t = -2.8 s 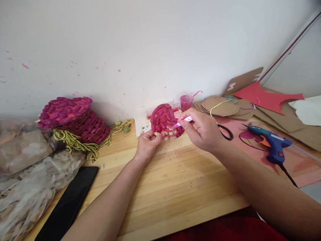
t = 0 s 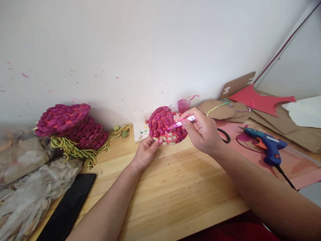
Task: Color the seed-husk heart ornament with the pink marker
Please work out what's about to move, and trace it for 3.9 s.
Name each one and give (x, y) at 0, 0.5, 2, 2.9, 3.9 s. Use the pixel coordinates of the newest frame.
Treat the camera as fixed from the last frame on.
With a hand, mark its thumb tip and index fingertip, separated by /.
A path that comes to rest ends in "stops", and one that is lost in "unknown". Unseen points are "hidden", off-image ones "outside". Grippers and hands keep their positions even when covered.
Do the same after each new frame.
magenta seed-husk ornament: (167, 125) (166, 124) (166, 125) (165, 131) (164, 133)
pink and white marker: (183, 123) (182, 124) (181, 125) (176, 129) (176, 129)
right hand: (183, 120)/(181, 121) (182, 122)/(180, 122) (180, 122)/(180, 124) (174, 128)/(174, 131) (174, 129)/(174, 131)

